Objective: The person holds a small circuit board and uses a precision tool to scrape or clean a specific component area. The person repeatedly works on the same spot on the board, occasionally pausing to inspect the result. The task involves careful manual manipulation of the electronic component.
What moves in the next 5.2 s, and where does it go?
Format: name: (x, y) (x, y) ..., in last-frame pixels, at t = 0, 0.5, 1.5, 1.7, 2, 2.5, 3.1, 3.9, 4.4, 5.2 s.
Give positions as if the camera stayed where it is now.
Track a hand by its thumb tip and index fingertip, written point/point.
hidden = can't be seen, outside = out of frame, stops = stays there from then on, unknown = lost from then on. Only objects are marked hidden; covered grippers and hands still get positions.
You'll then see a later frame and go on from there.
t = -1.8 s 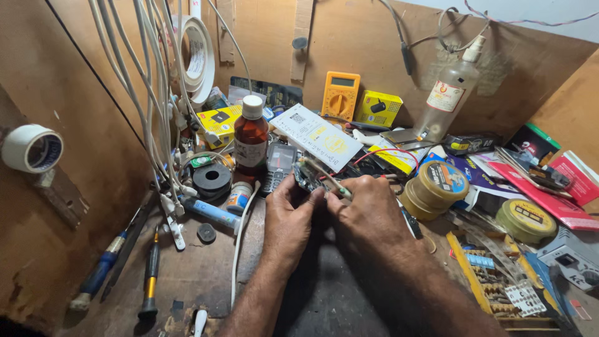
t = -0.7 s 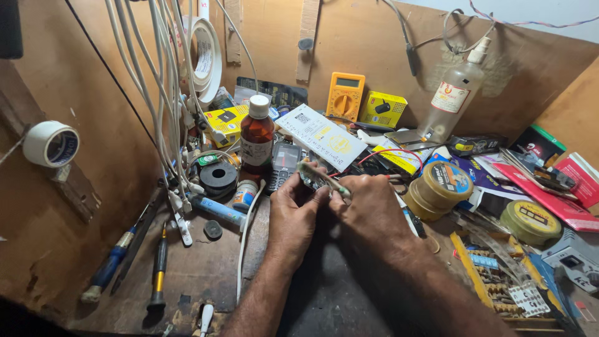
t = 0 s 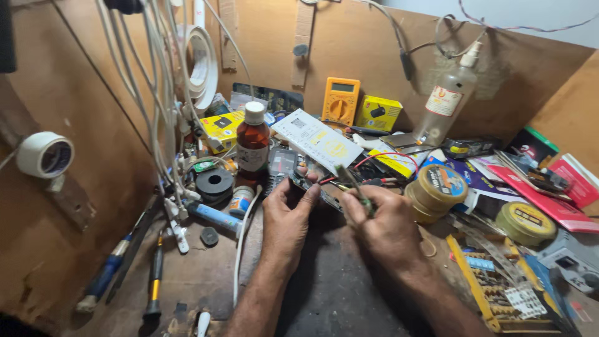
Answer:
small circuit board: (314, 190) (306, 185) (307, 186) (311, 189) (312, 189) (312, 189) (290, 178) (307, 185) stops
white and green toothbrush: (357, 189) (332, 202) (328, 212) (346, 201) (375, 188) (385, 184) (347, 209) (365, 224) stops
blue and white utility knife: (407, 230) (407, 230) (407, 230) (407, 230) (407, 230) (407, 230) (407, 230) (402, 228) (417, 219) (351, 205)
left hand: (318, 186)/(317, 179) (317, 189)/(317, 178) (322, 190)/(320, 178) (321, 191)/(317, 171) (319, 186)/(315, 176) (315, 186)/(312, 178) (295, 172)/(285, 163) (312, 181)/(304, 169) (314, 184)/(308, 173) (314, 187)/(305, 173)
right hand: (348, 198)/(351, 207) (338, 209)/(331, 198) (333, 216)/(334, 201) (340, 205)/(340, 195) (349, 191)/(346, 191) (359, 196)/(349, 203) (343, 220)/(361, 210) (389, 232)/(415, 227) (413, 229)/(426, 234) (333, 203)/(335, 191)

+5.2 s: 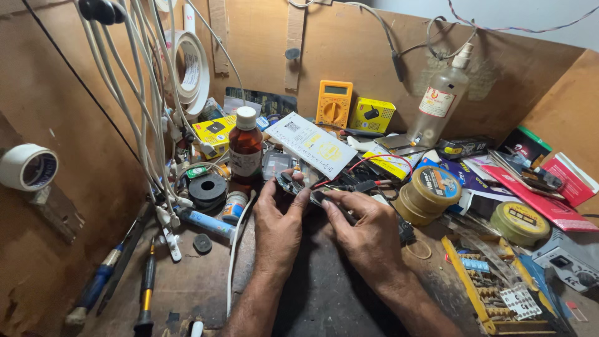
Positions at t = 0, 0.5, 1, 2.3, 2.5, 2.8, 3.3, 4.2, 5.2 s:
blue and white utility knife: (341, 210) (328, 208) hidden (344, 213) (343, 214) (341, 216) (341, 217) (343, 215) (337, 202)
right hand: (326, 206)/(328, 193) (324, 213)/(325, 197) (324, 213)/(325, 197) (337, 209)/(333, 195) (333, 213)/(329, 200) (330, 215)/(327, 203) (329, 214)/(326, 201) (334, 213)/(334, 198) (340, 206)/(341, 193)

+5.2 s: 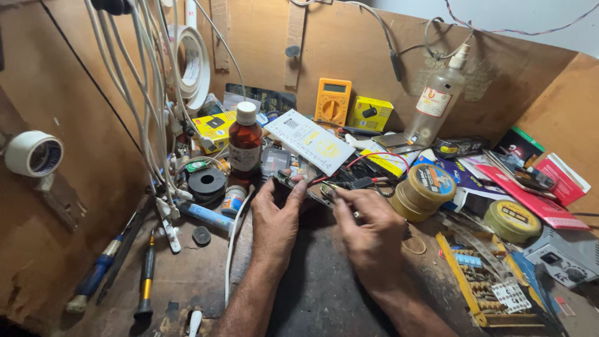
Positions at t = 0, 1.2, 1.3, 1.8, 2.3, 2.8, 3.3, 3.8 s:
small circuit board: (302, 187) (313, 194) (314, 195) (313, 194) (309, 192) stops
blue and white utility knife: (337, 197) (347, 204) (348, 205) (350, 200) (357, 209) (352, 219) (349, 210) (357, 210)
left hand: (302, 182)/(299, 173) (308, 192)/(306, 184) (308, 192)/(305, 184) (306, 192)/(305, 182) (301, 187)/(300, 178) stops
right hand: (339, 201)/(340, 189) (333, 208)/(329, 192) (333, 207)/(330, 192) (335, 204)/(332, 192) (342, 209)/(342, 196) (340, 213)/(338, 198) (338, 211)/(341, 201) (354, 196)/(352, 194)

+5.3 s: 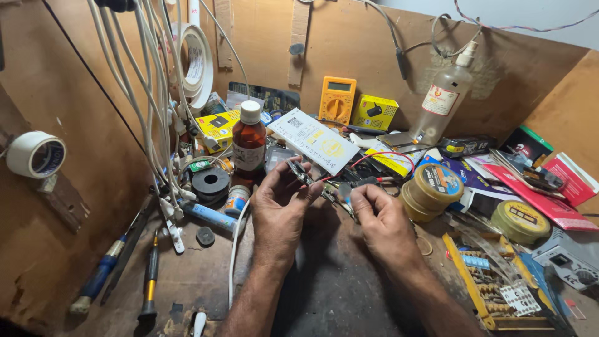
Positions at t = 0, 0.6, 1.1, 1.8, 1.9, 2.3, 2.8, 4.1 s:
blue and white utility knife: (349, 199) (334, 199) (336, 210) (332, 197) (344, 225) (331, 196) (336, 212) (334, 201)
right hand: (351, 191)/(346, 202) (331, 201)/(333, 191) (329, 210)/(328, 196) (333, 199)/(331, 197) (333, 196)/(329, 196) (334, 202)/(335, 192) (329, 212)/(327, 196) (336, 205)/(336, 191)

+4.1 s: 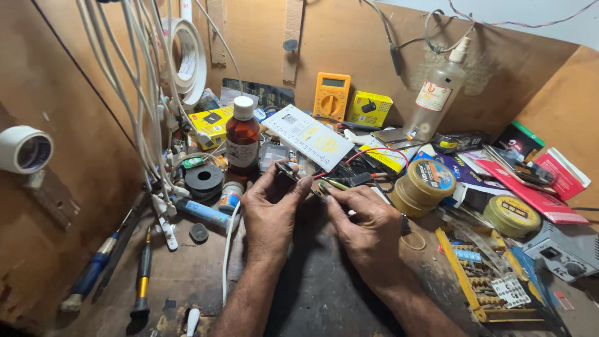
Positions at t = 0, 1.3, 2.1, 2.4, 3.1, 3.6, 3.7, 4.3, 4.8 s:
small circuit board: (298, 179) (300, 177) (300, 178) (300, 179) (300, 178) (302, 177) (303, 177) (309, 176) (310, 177)
blue and white utility knife: (328, 198) (337, 208) (327, 199) (324, 193) (325, 193) (331, 192) (328, 191) (334, 204) (334, 196)
left hand: (309, 179)/(301, 167) (310, 181)/(300, 164) (311, 182)/(299, 161) (312, 182)/(301, 165) (311, 181)/(301, 164) (312, 182)/(299, 159) (314, 182)/(300, 159) (323, 187)/(305, 158) (326, 187)/(308, 158)
right hand: (331, 201)/(330, 188) (328, 203)/(327, 188) (324, 209)/(324, 196) (321, 213)/(322, 194) (328, 195)/(327, 192) (334, 192)/(330, 189) (332, 194)/(332, 191) (327, 201)/(326, 190) (333, 199)/(334, 189)

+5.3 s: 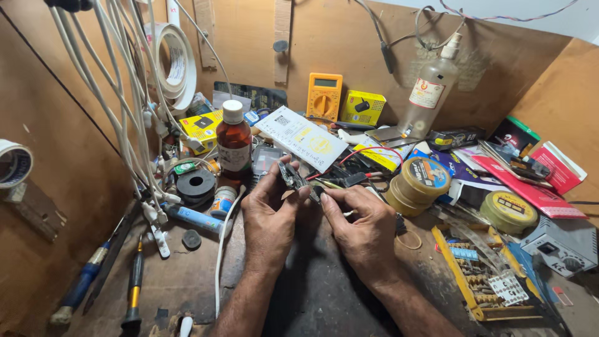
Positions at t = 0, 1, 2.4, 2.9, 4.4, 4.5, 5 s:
small circuit board: (298, 182) (299, 181) (304, 192) (297, 181) (310, 207) (307, 204) (287, 184)
blue and white utility knife: (322, 195) (322, 209) (332, 201) (337, 204) (351, 182) (347, 182) (322, 199)
left hand: (306, 189)/(290, 159) (316, 189)/(302, 166) (289, 178)/(304, 174) (309, 192)/(294, 164) (307, 198)/(305, 189) (301, 195)/(301, 186) (312, 197)/(272, 162)
right hand: (324, 197)/(325, 190) (319, 212)/(317, 198) (333, 191)/(328, 187) (339, 190)/(334, 193) (349, 184)/(347, 186) (344, 185)/(340, 181) (318, 202)/(320, 186)

